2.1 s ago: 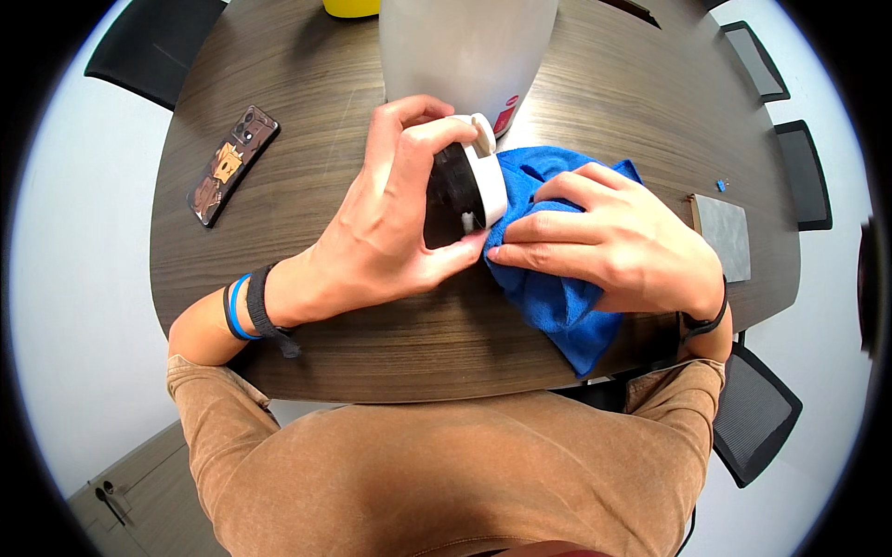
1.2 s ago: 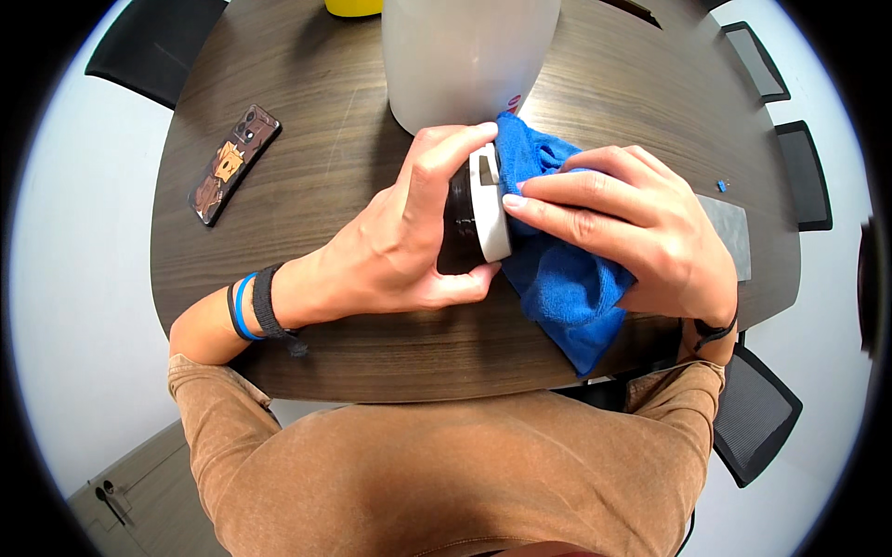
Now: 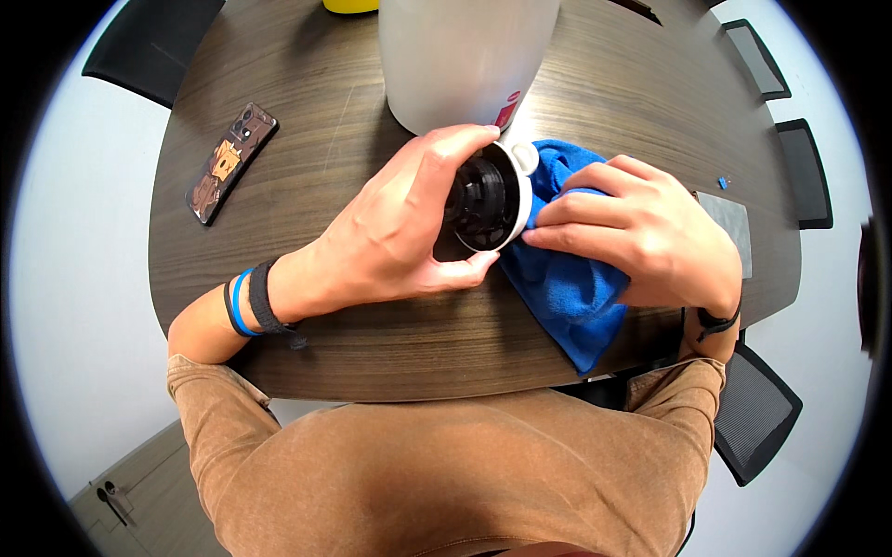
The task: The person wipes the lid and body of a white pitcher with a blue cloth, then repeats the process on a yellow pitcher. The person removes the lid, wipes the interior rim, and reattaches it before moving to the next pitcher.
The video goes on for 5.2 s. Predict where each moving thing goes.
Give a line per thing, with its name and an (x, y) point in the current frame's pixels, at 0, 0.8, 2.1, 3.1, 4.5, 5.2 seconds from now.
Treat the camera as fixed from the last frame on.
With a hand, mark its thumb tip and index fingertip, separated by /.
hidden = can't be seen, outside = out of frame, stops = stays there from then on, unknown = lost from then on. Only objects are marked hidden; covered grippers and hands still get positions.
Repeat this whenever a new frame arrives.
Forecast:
white and black pitcher lid: (489, 196) (477, 224) (468, 226) (466, 213) (444, 241) (453, 231)
blue cloth: (566, 265) (560, 258) (559, 240) (551, 236) (549, 248) (540, 249)
left hand: (481, 247)/(501, 132) (467, 267)/(507, 171) (460, 264)/(443, 207) (422, 232)/(473, 178) (395, 245)/(423, 206) (414, 248)/(426, 206)
right hand: (600, 263)/(543, 228) (588, 264)/(521, 224) (571, 292)/(524, 257) (558, 240)/(517, 206) (537, 255)/(504, 227) (516, 289)/(482, 267)

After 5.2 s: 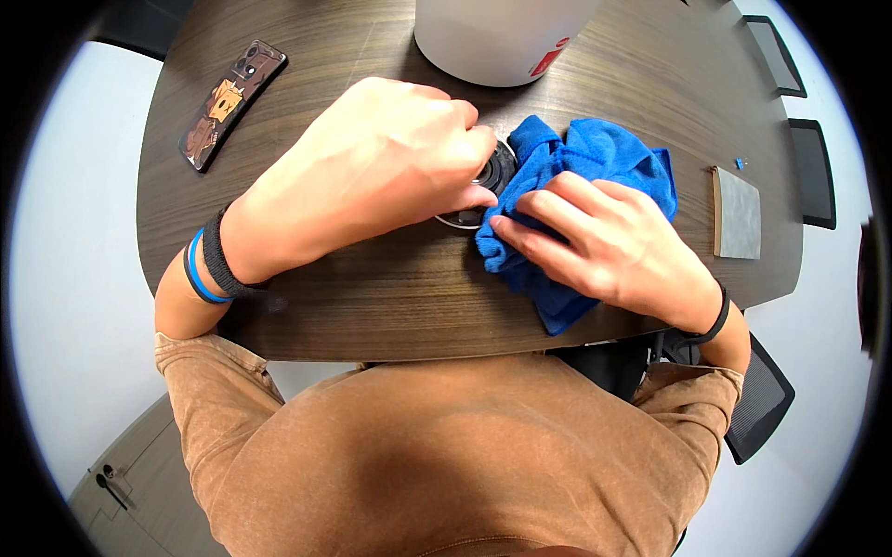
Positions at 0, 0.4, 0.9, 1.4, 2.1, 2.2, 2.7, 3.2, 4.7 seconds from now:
white and black pitcher lid: (486, 177) (472, 176) (460, 175) (473, 179) (473, 180) (477, 178) (477, 180) (474, 177) (384, 113)
blue cloth: (578, 202) (574, 211) (559, 210) (567, 210) (554, 192) (558, 189) (567, 188) (566, 180) (651, 164)
left hand: (440, 194)/(459, 147) (435, 188)/(485, 143) (425, 195)/(465, 130) (447, 194)/(469, 129) (449, 180)/(479, 129) (448, 179)/(475, 129) (449, 183)/(484, 132) (456, 185)/(480, 131) (351, 140)/(367, 78)
right hand: (550, 242)/(517, 216) (554, 225)/(524, 192) (527, 265)/(486, 220) (596, 189)/(531, 145) (558, 203)/(526, 162) (558, 198)/(531, 159) (538, 180)/(503, 142) (545, 191)/(518, 165) (630, 150)/(619, 71)

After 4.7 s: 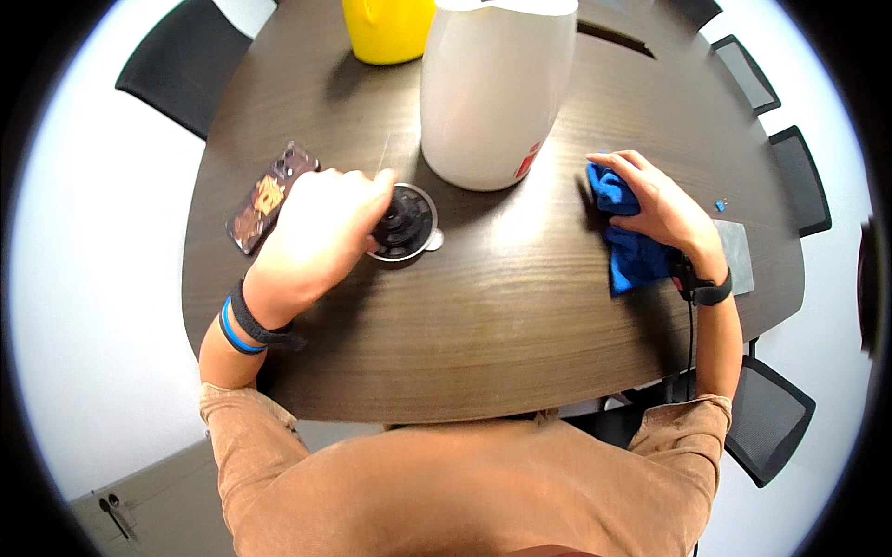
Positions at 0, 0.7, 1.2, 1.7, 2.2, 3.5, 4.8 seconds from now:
white and black pitcher lid: (401, 223) (376, 204) stops
blue cloth: (630, 231) (550, 152) (576, 71) (594, 109) (574, 208) (621, 157) (601, 227)
white pitcher: (492, 86) (489, 77) (487, 80) (505, 94) (513, 116) (526, 137) (545, 142)
left hand: (375, 239)/(386, 188) (493, 102)/outside (510, 98)/outside (492, 156)/(434, 4) (459, 127)/outside (516, 198)/(454, 81) (513, 177)/(493, 50)
right hand: (612, 221)/(592, 152) (536, 162)/(559, 69) (551, 91)/outside (560, 132)/(586, 15) (559, 221)/(559, 118) (586, 186)/(614, 62) (591, 235)/(612, 117)

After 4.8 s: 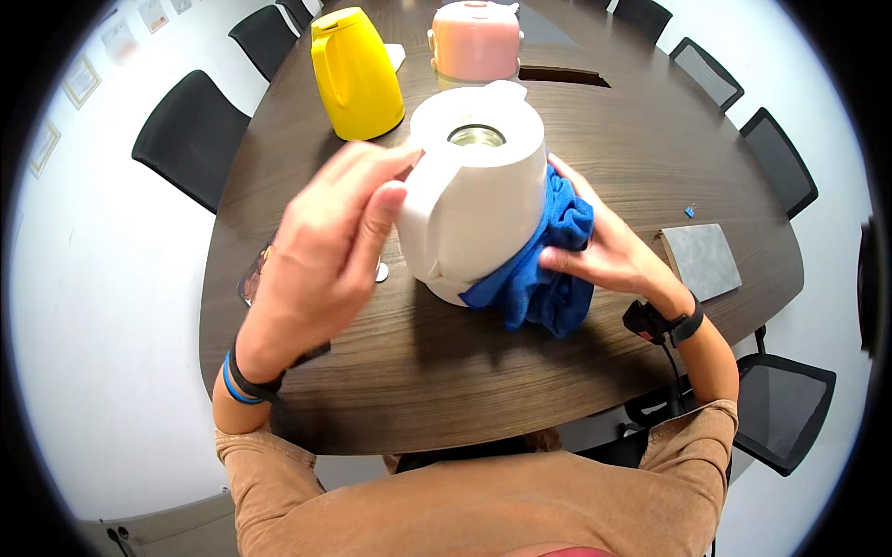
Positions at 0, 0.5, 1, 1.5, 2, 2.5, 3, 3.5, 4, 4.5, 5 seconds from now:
blue cloth: (546, 256) (551, 204) (570, 179) (559, 223) (584, 198) (569, 184) (557, 191) (547, 226) (587, 204) (578, 283) (560, 265)
white pitcher: (474, 192) (470, 195) (474, 192) (465, 191) (468, 189) (467, 190) (468, 189) (472, 192) (465, 181) (466, 182) (453, 193)
left hand: (427, 225)/(406, 130) (433, 215)/(428, 94) (503, 209)/(444, 102) (463, 239)/(408, 108) (477, 235)/(411, 118) (476, 238)/(413, 120) (477, 235)/(417, 117) (478, 235)/(417, 117) (456, 221)/(411, 116) (469, 212)/(405, 75) (464, 232)/(370, 84)
right hand: (534, 264)/(543, 156) (521, 251)/(521, 113) (529, 226)/(555, 87) (531, 223)/(549, 171) (569, 216)/(547, 188) (559, 208)/(543, 172) (571, 204)/(533, 197) (575, 224)/(538, 245) (615, 209)/(569, 163) (601, 276)/(562, 241) (575, 257)/(542, 208)

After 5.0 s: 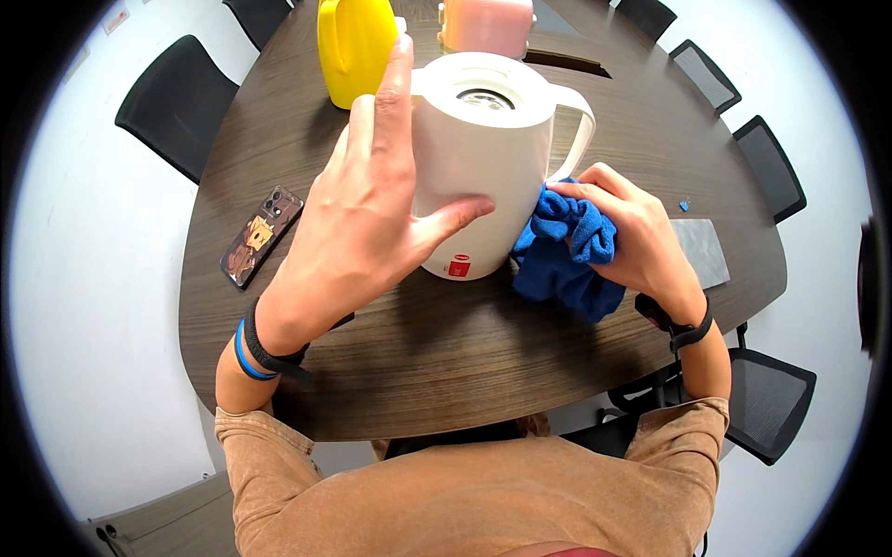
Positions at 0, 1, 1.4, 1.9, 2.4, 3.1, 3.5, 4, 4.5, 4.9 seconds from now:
blue cloth: (569, 248) (579, 203) (586, 178) (560, 232) (590, 163) (550, 259) (593, 212) (529, 277) (561, 242) (558, 262)
left hand: (483, 207)/(404, 42) (484, 205)/(410, 68) (496, 205)/(417, 66) (496, 207)/(415, 68) (497, 206)/(415, 67) (495, 205)/(415, 66) (452, 202)/(411, 61) (424, 203)/(415, 78) (459, 210)/(436, 90) (445, 196)/(433, 97)
right hand: (582, 241)/(556, 190) (568, 209)/(582, 137) (584, 173)/(588, 113) (577, 230)/(565, 194) (581, 165)/(586, 108) (569, 305)/(519, 255) (566, 264)/(562, 185) (554, 296)/(511, 272) (560, 271)/(544, 225) (562, 285)/(538, 244)

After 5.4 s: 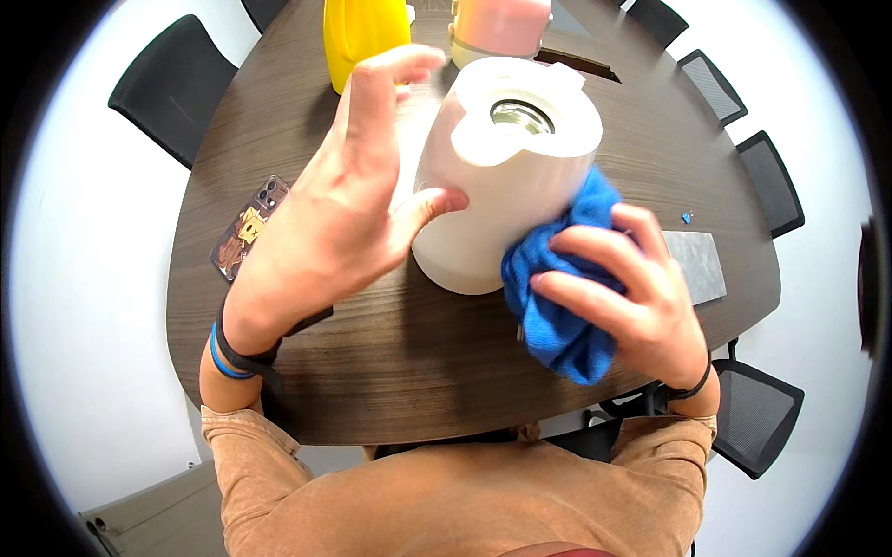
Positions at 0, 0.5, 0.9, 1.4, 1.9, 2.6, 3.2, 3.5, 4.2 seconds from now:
blue cloth: (566, 281) (569, 292) (541, 313) (596, 110) (584, 62) (602, 104) (585, 92) (598, 121) (582, 100)
white pitcher: (502, 178) (516, 172) stops
left hand: (455, 198)/(446, 68) (492, 218)/(467, 86) (506, 223)/(470, 94) (512, 236)/(472, 83) (516, 233)/(475, 85) (524, 235)/(474, 92) (519, 233)/(482, 87) (523, 234)/(476, 91) (516, 231)/(478, 88)
right hand: (563, 313)/(543, 278) (547, 308)/(526, 304) (549, 332)/(521, 310) (607, 166)/(570, 90) (612, 79)/(549, 6) (628, 120)/(563, 58) (605, 99)/(525, 44) (615, 136)/(553, 96) (589, 135)/(537, 85)

